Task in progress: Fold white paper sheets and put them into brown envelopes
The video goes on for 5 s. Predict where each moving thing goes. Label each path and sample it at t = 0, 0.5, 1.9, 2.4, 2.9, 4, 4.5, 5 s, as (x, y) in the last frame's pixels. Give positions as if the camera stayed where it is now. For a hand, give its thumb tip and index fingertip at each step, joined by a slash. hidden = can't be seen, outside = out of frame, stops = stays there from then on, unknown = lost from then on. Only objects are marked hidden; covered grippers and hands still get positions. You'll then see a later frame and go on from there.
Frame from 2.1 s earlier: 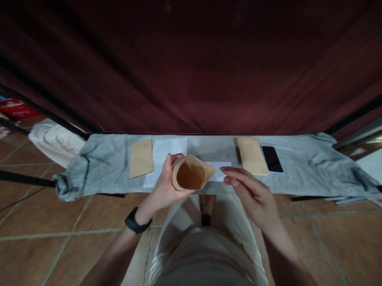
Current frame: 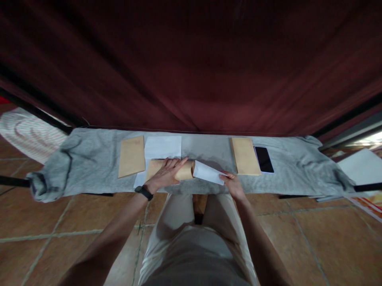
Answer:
brown envelope: (171, 169) (170, 169) (184, 170) (186, 170) (188, 168) (201, 158) (204, 155) (199, 155)
left hand: (178, 180)/(186, 159) (178, 179)/(187, 160) (192, 182)/(199, 162) (194, 181)/(201, 161) (192, 179)/(204, 161) (207, 174)/(204, 171) (202, 170)/(200, 166) (191, 172)/(191, 162)
right hand: (219, 176)/(217, 175) (218, 173)/(219, 178) (205, 173)/(202, 175) (207, 173)/(206, 176) (208, 173)/(212, 168) (212, 170)/(211, 169) (219, 170)/(218, 170) (209, 179)/(205, 173)

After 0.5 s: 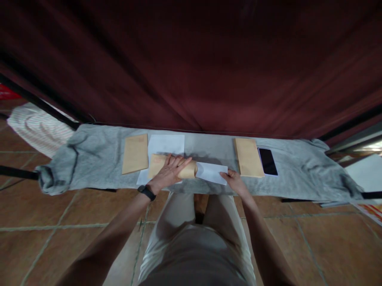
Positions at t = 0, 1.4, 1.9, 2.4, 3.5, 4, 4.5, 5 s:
brown envelope: (173, 168) (186, 169) (188, 169) (190, 167) (204, 157) (207, 155) (202, 155) (201, 154)
left hand: (180, 178)/(190, 159) (194, 181)/(202, 161) (195, 180)/(204, 160) (194, 178)/(207, 161) (209, 174)/(206, 171) (204, 169)/(202, 165) (194, 171)/(194, 161) (200, 175)/(204, 173)
right hand: (221, 174)/(221, 178) (207, 173)/(204, 174) (209, 173)/(208, 176) (211, 173)/(214, 168) (214, 170)/(213, 169) (221, 170)/(220, 170) (211, 179)/(207, 173) (211, 174)/(208, 174)

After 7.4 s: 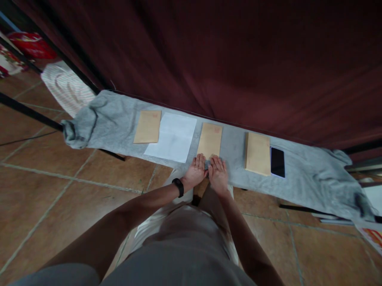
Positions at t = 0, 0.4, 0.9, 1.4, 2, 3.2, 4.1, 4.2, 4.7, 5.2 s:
brown envelope: (210, 141) (210, 140) (212, 138) (223, 136) (211, 144) (211, 144) (210, 145) (210, 144) (209, 142) (209, 131)
left hand: (206, 170)/(205, 158) (202, 168)/(204, 157) (204, 154)/(204, 145) (212, 154)/(211, 153) (199, 156)/(201, 155) (220, 148)/(223, 140) (206, 176)/(206, 162) (205, 175)/(207, 163) (203, 165)/(209, 158) (206, 151)/(210, 150)
right hand: (210, 167)/(210, 159) (207, 167)/(207, 158) (207, 163)/(210, 154) (221, 155)/(217, 157) (211, 167)/(210, 158) (206, 170)/(206, 159) (212, 174)/(211, 164) (212, 173)/(211, 163) (217, 161)/(218, 155) (227, 153)/(224, 148)

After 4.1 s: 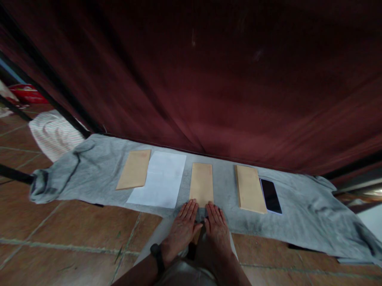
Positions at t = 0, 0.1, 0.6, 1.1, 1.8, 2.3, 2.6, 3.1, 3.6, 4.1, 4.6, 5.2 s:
brown envelope: (202, 184) (202, 183) (201, 181) (200, 171) (201, 184) (202, 182) (202, 183) stops
left hand: (201, 224)/(199, 205) (200, 222)/(201, 206) (196, 209)/(203, 199) (198, 194)/(203, 191) (195, 200)/(190, 198) (194, 202)/(191, 196) (189, 207)/(191, 200) (195, 220)/(198, 206) (194, 220)/(198, 207) (190, 213)/(191, 206) (191, 202)/(189, 194) (205, 206)/(202, 206)
right hand: (207, 220)/(205, 207) (207, 218)/(205, 206) (211, 203)/(211, 195) (219, 195)/(216, 188) (208, 202)/(210, 194) (199, 218)/(197, 205) (200, 218)/(199, 205) (202, 218)/(202, 205) (202, 216)/(200, 206) (207, 218)/(208, 205) (207, 217)/(207, 205) (211, 212)/(206, 200)

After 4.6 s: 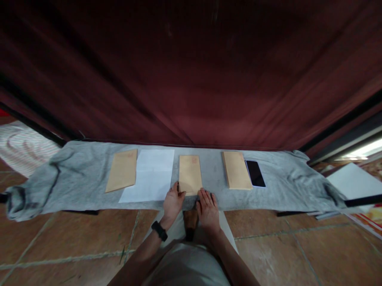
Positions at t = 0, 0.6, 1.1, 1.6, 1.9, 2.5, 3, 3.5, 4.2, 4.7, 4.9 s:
brown envelope: (190, 175) (191, 174) (197, 173) (193, 175) (198, 174) (237, 165) (239, 169) stops
left hand: (183, 192)/(180, 186) (194, 192)/(192, 192) (201, 193)/(200, 196) (195, 194)/(193, 194) (196, 192)/(194, 190) (235, 181)/(231, 179) (234, 183)/(231, 180) (231, 185)/(230, 173) (232, 186)/(235, 177) stops
right hand: (199, 203)/(198, 192) (201, 197)/(195, 187) (208, 189)/(206, 191) (211, 189)/(212, 191) (214, 188)/(213, 190) (253, 183)/(253, 184) stops

